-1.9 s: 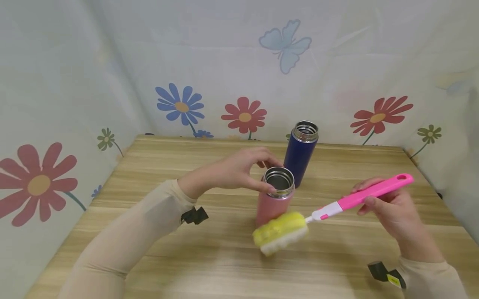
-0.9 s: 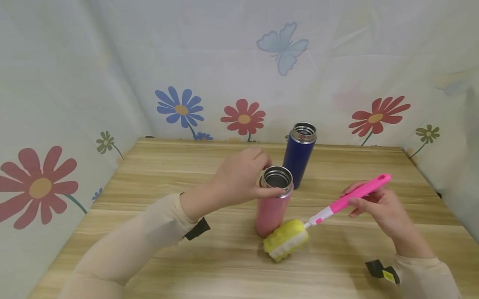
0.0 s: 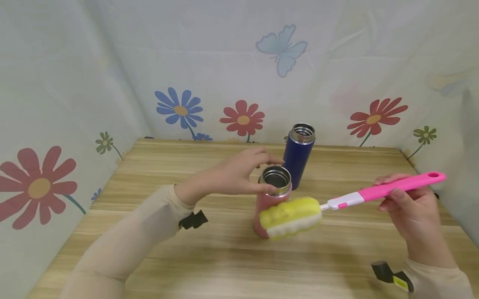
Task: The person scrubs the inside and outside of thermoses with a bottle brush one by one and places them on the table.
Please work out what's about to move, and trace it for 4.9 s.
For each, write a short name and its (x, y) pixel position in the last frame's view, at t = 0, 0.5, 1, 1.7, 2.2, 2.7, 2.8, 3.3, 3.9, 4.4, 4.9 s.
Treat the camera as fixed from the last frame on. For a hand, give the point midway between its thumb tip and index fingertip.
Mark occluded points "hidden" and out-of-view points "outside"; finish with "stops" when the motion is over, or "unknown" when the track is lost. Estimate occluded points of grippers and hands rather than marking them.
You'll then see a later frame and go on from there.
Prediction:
pink-handled bottle brush with yellow sponge: (352, 199) (357, 198) (351, 202) (331, 209) (325, 214) (326, 214) (325, 214) (327, 213) (340, 206) (347, 203) (349, 201)
right hand: (380, 182) (387, 183) (378, 187) (349, 191) (340, 195) (340, 196) (339, 198) (341, 197) (362, 189) (372, 188) (375, 186)

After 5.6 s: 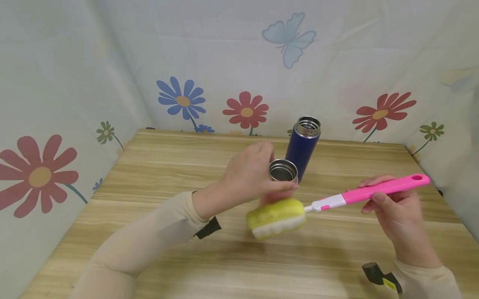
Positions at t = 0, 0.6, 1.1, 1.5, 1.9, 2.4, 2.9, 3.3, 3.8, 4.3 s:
pink-handled bottle brush with yellow sponge: (338, 201) (330, 205) (328, 207) (326, 208) (327, 208) (334, 206) (341, 203) (344, 206) (347, 212) (349, 211)
left hand: (277, 176) (276, 170) (275, 170) (273, 170) (273, 174) (274, 177) (273, 175) (261, 178) (259, 197) (263, 204)
right hand: (362, 185) (347, 187) (344, 189) (342, 190) (342, 191) (351, 188) (365, 184) (368, 184) stops

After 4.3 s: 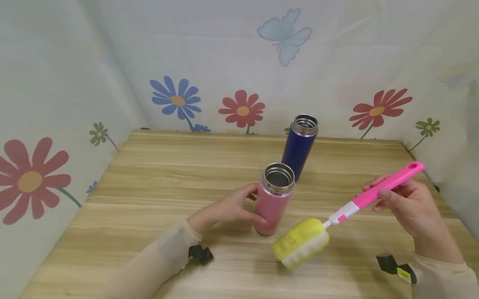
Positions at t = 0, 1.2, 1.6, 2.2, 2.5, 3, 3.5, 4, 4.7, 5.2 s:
pink thermos: (273, 200) (268, 173) (266, 165) stops
pink-handled bottle brush with yellow sponge: (348, 210) (350, 206) (350, 205) (357, 196) (356, 194) (348, 195) (334, 199) (338, 202) (359, 194) (344, 190)
left hand: (262, 204) (262, 174) (260, 166) stops
right hand: (367, 185) (369, 183) (371, 182) (383, 177) (384, 177) (375, 182) (354, 188) (358, 189) (385, 180) (367, 176)

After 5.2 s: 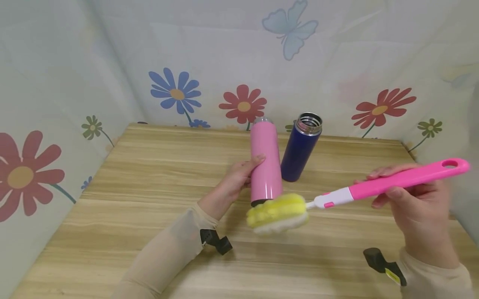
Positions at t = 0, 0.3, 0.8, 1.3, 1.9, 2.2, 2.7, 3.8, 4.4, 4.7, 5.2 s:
pink thermos: (266, 162) (265, 161) (262, 156) (259, 151) (257, 149) (256, 150) (257, 153) stops
pink-handled bottle brush with yellow sponge: (351, 194) (338, 197) (338, 201) (352, 200) (371, 188) (376, 179) (371, 174) (351, 188) (338, 198) (333, 202) (327, 207)
left hand: (259, 162) (259, 162) (255, 157) (254, 155) (253, 155) (252, 156) stops
right hand: (376, 179) (360, 182) (357, 186) (362, 195) (382, 184) (387, 177) (382, 176) (355, 195) (340, 212) (336, 217) (329, 222)

